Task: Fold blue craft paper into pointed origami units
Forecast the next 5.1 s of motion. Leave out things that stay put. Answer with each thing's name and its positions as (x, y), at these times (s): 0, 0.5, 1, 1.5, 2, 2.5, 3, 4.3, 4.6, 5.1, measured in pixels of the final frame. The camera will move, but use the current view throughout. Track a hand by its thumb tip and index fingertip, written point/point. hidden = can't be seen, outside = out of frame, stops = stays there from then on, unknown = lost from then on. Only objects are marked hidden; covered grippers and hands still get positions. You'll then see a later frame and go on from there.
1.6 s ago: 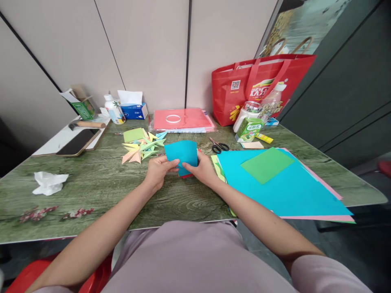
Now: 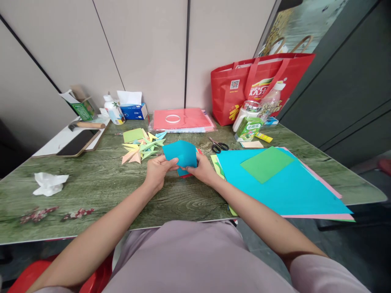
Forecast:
left hand: (179, 160)/(178, 158) (181, 161)/(180, 159) (183, 168)/(181, 162) (177, 163)/(172, 157) (183, 163)/(182, 160) (174, 155)/(170, 160) (178, 158)/(178, 151) (187, 163)/(185, 167) (188, 166)/(187, 167) (188, 166)/(187, 168)
right hand: (185, 169)/(183, 160) (181, 167)/(185, 162) (183, 167)/(188, 164) (183, 166)/(187, 161) (183, 163)/(187, 160) (191, 159)/(184, 152) (183, 165)/(181, 160) (184, 160)/(192, 146) (184, 160)/(191, 148) (185, 163)/(187, 154)

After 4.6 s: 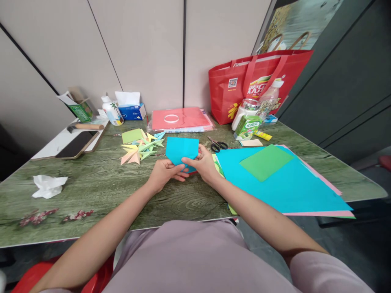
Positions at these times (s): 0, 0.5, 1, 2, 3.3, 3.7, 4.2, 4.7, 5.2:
right hand: (183, 160)/(190, 147) (183, 163)/(186, 153) (183, 162)/(186, 154) (184, 160)/(188, 155) (187, 158)/(191, 152) (185, 164)/(187, 154) (185, 163)/(190, 154) (186, 164)/(187, 155) (182, 167)/(186, 160)

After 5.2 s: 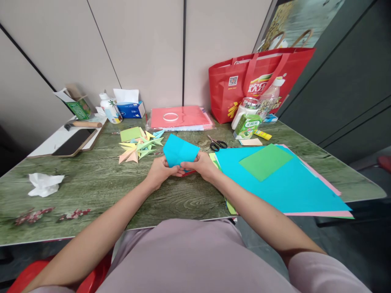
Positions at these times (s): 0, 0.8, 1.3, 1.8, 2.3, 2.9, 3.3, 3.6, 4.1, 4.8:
small blue origami paper: (180, 151) (183, 148) (184, 146) (185, 145) (186, 144) (181, 147) (177, 152) (174, 152) (179, 149) (182, 151)
left hand: (185, 168)/(182, 165) (184, 168)/(184, 158) (183, 164)/(183, 154) (184, 165)/(180, 147) (184, 165)/(184, 150) (180, 159)/(179, 162) (170, 153)/(168, 150) (166, 150)/(160, 143) (171, 152)/(173, 144) (178, 159)/(179, 145)
right hand: (180, 167)/(185, 159) (184, 163)/(188, 156) (184, 161)/(189, 155) (185, 160)/(191, 157) (185, 159)/(196, 157) (187, 153)/(191, 150) (179, 169)/(184, 149) (183, 170)/(175, 158) (181, 166)/(178, 156) (179, 161)/(189, 156)

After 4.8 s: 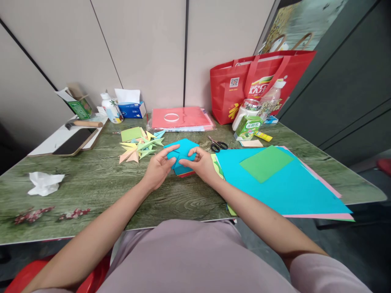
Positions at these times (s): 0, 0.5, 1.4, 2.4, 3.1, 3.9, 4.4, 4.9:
left hand: (179, 159)/(180, 146) (181, 162)/(181, 149) (183, 167)/(182, 152) (182, 165)/(179, 148) (183, 166)/(182, 155) stops
right hand: (180, 162)/(190, 157) (181, 160)/(192, 156) (182, 160)/(191, 157) (185, 157)/(196, 140) (185, 157)/(193, 143) (183, 168)/(184, 157) (183, 167)/(184, 157) (187, 162)/(189, 154)

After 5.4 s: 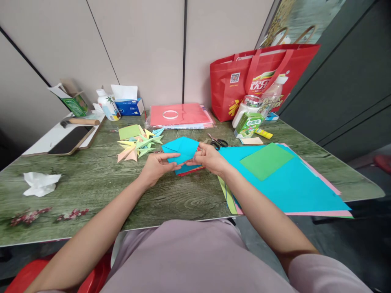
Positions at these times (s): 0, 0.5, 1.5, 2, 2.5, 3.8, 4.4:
small blue origami paper: (181, 149) (186, 160) (177, 155) (177, 153) (176, 151) (178, 149) (180, 149)
left hand: (180, 165)/(180, 155) (184, 176)/(179, 177) (173, 156)/(175, 149) (175, 158)/(175, 147) (175, 158)/(175, 147) (182, 165)/(179, 153) (181, 163)/(180, 157)
right hand: (190, 160)/(188, 150) (190, 151)/(192, 147) (187, 165)/(180, 158) (182, 172)/(179, 159) (182, 163)/(180, 160) (185, 157)/(187, 155) (183, 158)/(183, 156)

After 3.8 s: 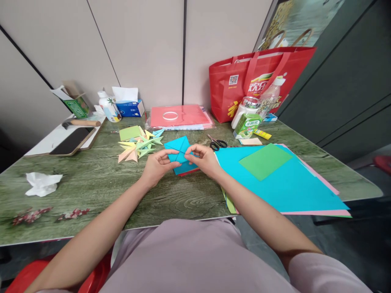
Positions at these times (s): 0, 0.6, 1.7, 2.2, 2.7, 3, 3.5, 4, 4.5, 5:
left hand: (182, 165)/(178, 154) (181, 163)/(180, 157) (182, 164)/(182, 158) (181, 162)/(183, 159) (183, 166)/(185, 161) (179, 161)/(183, 157) (182, 166)/(185, 157) (181, 164)/(182, 160) (181, 164)/(182, 160) (184, 167)/(185, 164)
right hand: (185, 157)/(186, 155) (183, 158)/(183, 156) (184, 156)/(183, 154) (184, 157)/(183, 155) (184, 158)/(183, 156) (184, 157)/(183, 156) (184, 157)/(183, 156) (183, 160)/(183, 152) (183, 163)/(187, 151) (181, 166)/(186, 144)

